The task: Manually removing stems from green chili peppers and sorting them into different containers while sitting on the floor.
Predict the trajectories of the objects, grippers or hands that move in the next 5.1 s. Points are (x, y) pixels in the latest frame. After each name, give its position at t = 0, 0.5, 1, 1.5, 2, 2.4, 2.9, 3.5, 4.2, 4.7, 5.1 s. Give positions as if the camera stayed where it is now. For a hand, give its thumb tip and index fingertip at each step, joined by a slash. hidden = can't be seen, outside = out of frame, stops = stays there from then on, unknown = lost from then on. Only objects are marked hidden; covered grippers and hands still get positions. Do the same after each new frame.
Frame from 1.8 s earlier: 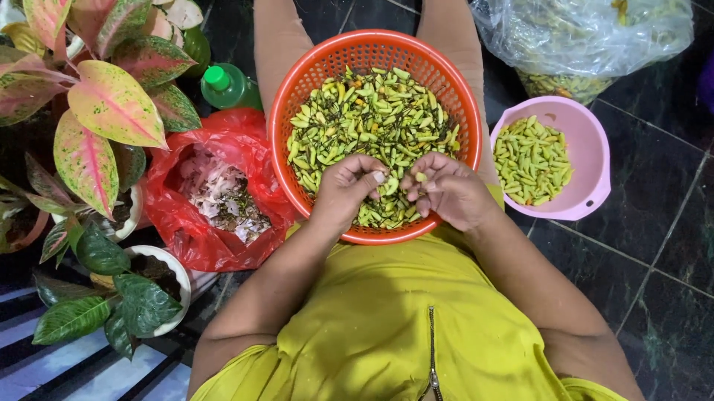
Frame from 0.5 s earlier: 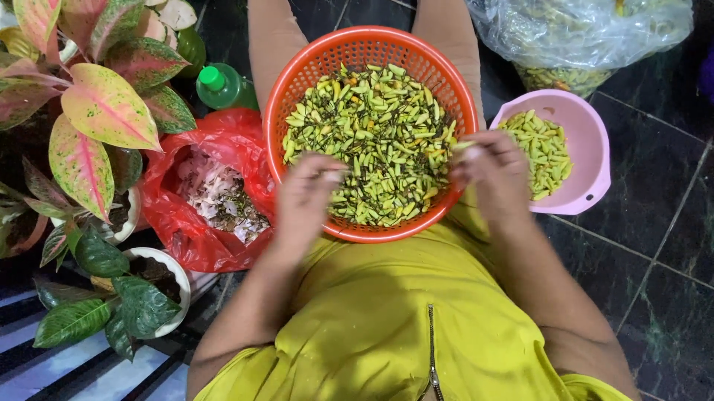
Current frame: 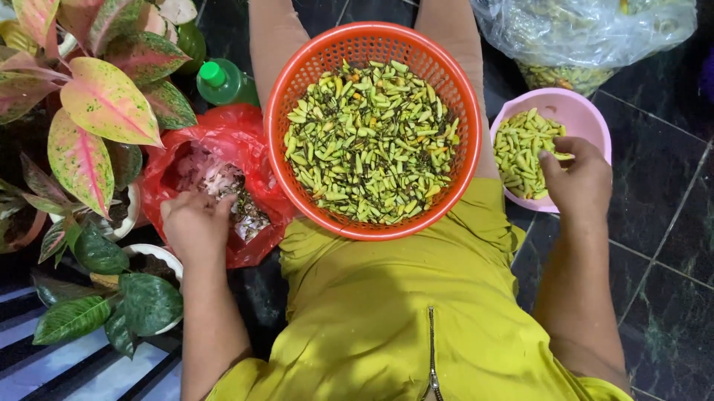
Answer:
green chili pepper: hidden hidden hidden hidden hidden hidden hidden (397, 172) (399, 179) (460, 144) hidden
left hand: (221, 197)/(211, 197) (237, 181)/(230, 175) (339, 151)/(340, 147) (353, 159)/(349, 149) (378, 171)/(380, 154) (383, 174)/(384, 157) (390, 174)/(390, 168) (387, 169)/(387, 164) (389, 178)/(390, 174) (322, 172)/(321, 167) (226, 215)/(228, 204)
right hand: (546, 159)/(556, 144) (388, 169)/(375, 166) (390, 178)/(386, 172) (416, 170)/(408, 154) (413, 163)/(406, 156) (409, 165)/(401, 157) (399, 173)/(400, 167) (410, 173)/(411, 156) (406, 179)/(408, 172) (475, 147)/(470, 143) (555, 160)/(562, 140)

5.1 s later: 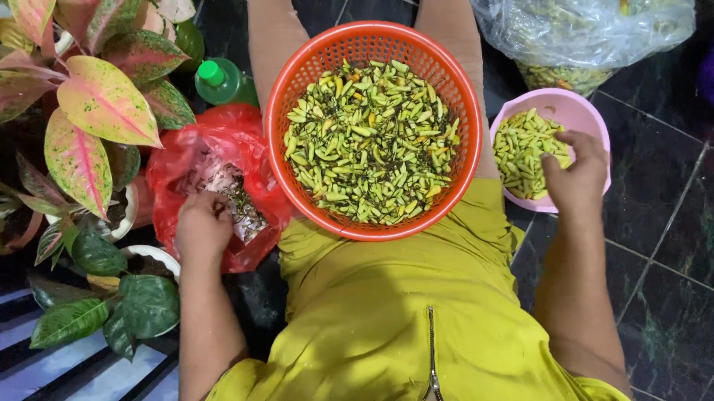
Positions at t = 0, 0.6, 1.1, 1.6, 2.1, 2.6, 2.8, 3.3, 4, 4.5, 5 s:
pale green chili pepper: hidden hidden hidden hidden hidden hidden hidden (415, 151) (404, 184) hidden hidden
left hand: (223, 216)/(224, 205) (213, 197)/(234, 180) (333, 165)/(336, 135) (317, 159)/(317, 127) (284, 161)/(286, 129) (299, 159)/(311, 141) (299, 159)/(314, 142) (375, 179)/(382, 162) (394, 194)/(395, 191) (335, 169)/(344, 181) (367, 175)/(373, 168)
right hand: (551, 161)/(558, 140) (455, 154)/(453, 142) (408, 135)/(411, 103) (341, 210)/(330, 169) (319, 203)/(301, 164) (429, 102)/(434, 90) (417, 106)/(427, 92) (417, 149)/(414, 142) (416, 166)/(413, 164) (425, 137)/(417, 122) (400, 177)/(388, 164)

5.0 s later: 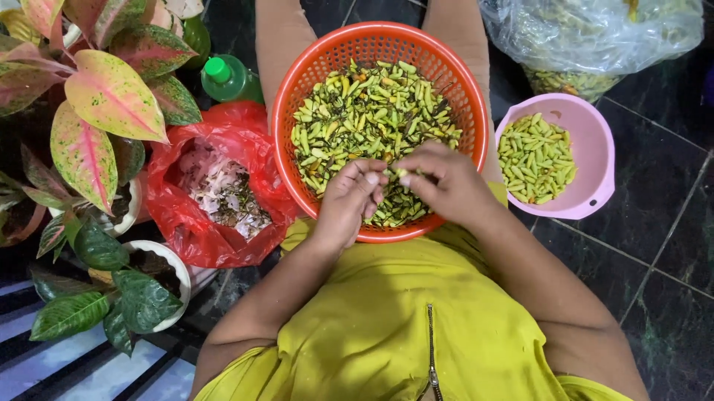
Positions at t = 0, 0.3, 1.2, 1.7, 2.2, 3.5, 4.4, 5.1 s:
green chili pepper: (400, 173) (392, 186) (534, 140) hidden hidden hidden hidden hidden
green chili pepper: hidden hidden hidden hidden hidden (405, 168) (434, 200) hidden
left hand: (375, 176)/(381, 169) (379, 178)/(383, 176) (322, 160)/(329, 170) (331, 172)/(338, 171) (389, 185)/(396, 174) (327, 167)/(333, 166) (392, 202)/(395, 199) (333, 179)/(334, 184)
right hand: (407, 178)/(396, 166) (398, 192)/(391, 183) (529, 147)/(519, 136) (389, 124)/(384, 112) (418, 176)/(416, 164) (408, 172)/(407, 161) (435, 204)/(439, 193) (405, 153)/(397, 149)

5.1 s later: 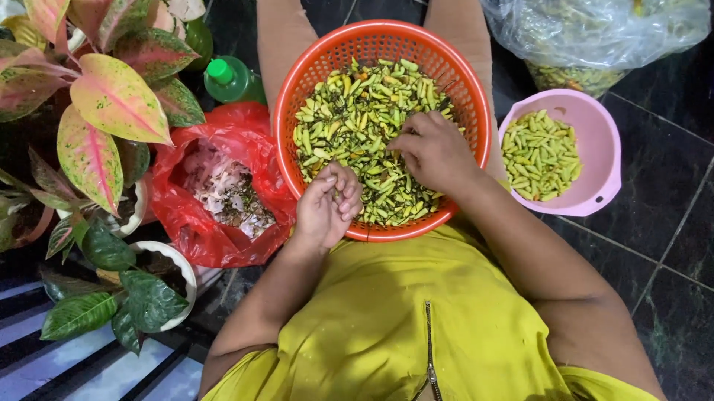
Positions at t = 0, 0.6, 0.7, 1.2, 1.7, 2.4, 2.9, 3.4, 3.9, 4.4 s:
yellowish chili pepper: hidden (517, 149) (538, 146) hidden hidden hidden hidden hidden hidden hidden
green chili pepper: hidden hidden hidden hidden (395, 170) (391, 185) hidden hidden hidden hidden
green chili pepper: hidden hidden hidden hidden hidden hidden hidden (411, 169) (418, 166) (574, 172)
left hand: (334, 179)/(335, 184) (332, 174)/(335, 181) (332, 170)/(337, 182) (336, 171)/(345, 169) (363, 180)/(370, 171) (379, 182)/(383, 178) (370, 178)/(374, 176) (376, 176)/(386, 173) (379, 180)/(388, 182) (237, 205)/(242, 188)
right hand: (406, 152)/(398, 148) (527, 151)/(524, 145) (544, 155)/(549, 142) (394, 156)/(383, 147) (403, 176)/(403, 168) (398, 190)/(401, 182) (414, 163)/(415, 164) (419, 172)/(424, 166) (433, 170)/(441, 161) (571, 173)/(579, 168)

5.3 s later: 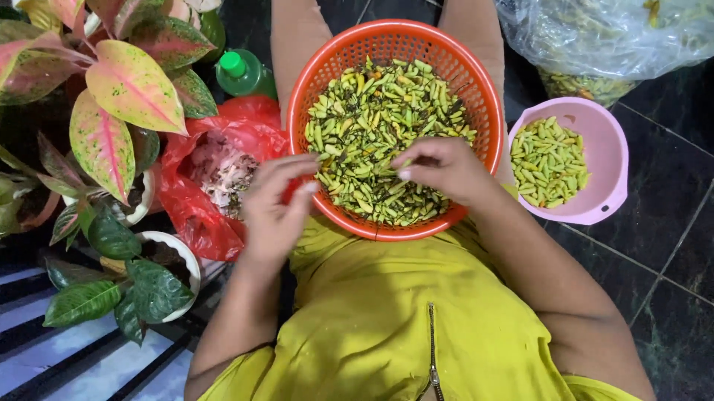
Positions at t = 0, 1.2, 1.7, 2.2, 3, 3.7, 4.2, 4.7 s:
green chili pepper: hidden hidden hidden hidden hidden (415, 169) (436, 170) hidden
left hand: (315, 182)/(319, 169) (382, 166)/(390, 169) (227, 203)/(234, 180) (357, 165)/(357, 154) (364, 144)/(367, 138) (404, 169)/(405, 166) (419, 177)/(420, 171) (416, 186)/(417, 181)
right hand: (403, 177)/(398, 168) (429, 186)/(427, 175) (609, 180)/(604, 165) (494, 156)/(490, 149) (470, 165)/(465, 158) (423, 178)/(426, 169) (433, 175)/(442, 172) (424, 182)/(432, 178)

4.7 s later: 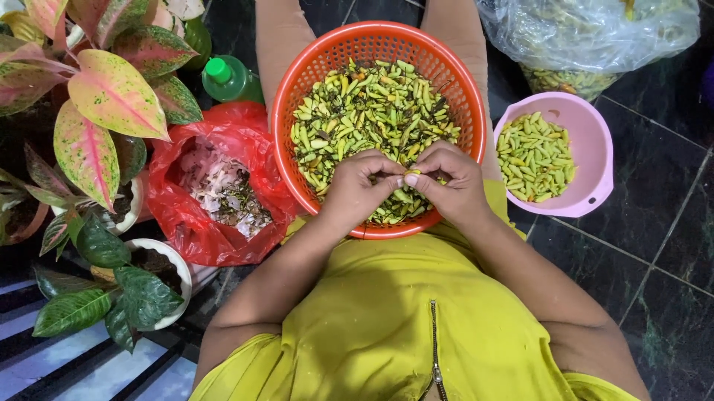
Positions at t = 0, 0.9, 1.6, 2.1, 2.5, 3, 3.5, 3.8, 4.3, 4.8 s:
orange plastic basket of chilies: (379, 129) (379, 129) (379, 129) (379, 129) (379, 129) (379, 129) (379, 129) (379, 130) (392, 136) (391, 141)
green chili pepper: hidden (402, 172) (401, 175) (398, 203) (487, 178) (598, 146) hidden hidden hidden hidden
left hand: (401, 181)/(401, 176) (391, 170)/(392, 166) (391, 172)/(392, 172) (383, 165)/(385, 165) (382, 167)/(383, 164) (198, 184)/(203, 185) (236, 191)/(226, 191) (242, 197)/(227, 190) (314, 150)/(311, 137) (318, 142)/(315, 133)
right hand: (409, 177)/(417, 173) (410, 177)/(407, 173) (411, 171)/(410, 170) (399, 181)/(394, 183) (395, 188)/(399, 179) (584, 154)/(596, 139) (495, 148)/(497, 135) (470, 156)/(482, 132) (463, 171)/(483, 139) (458, 176)/(475, 140)

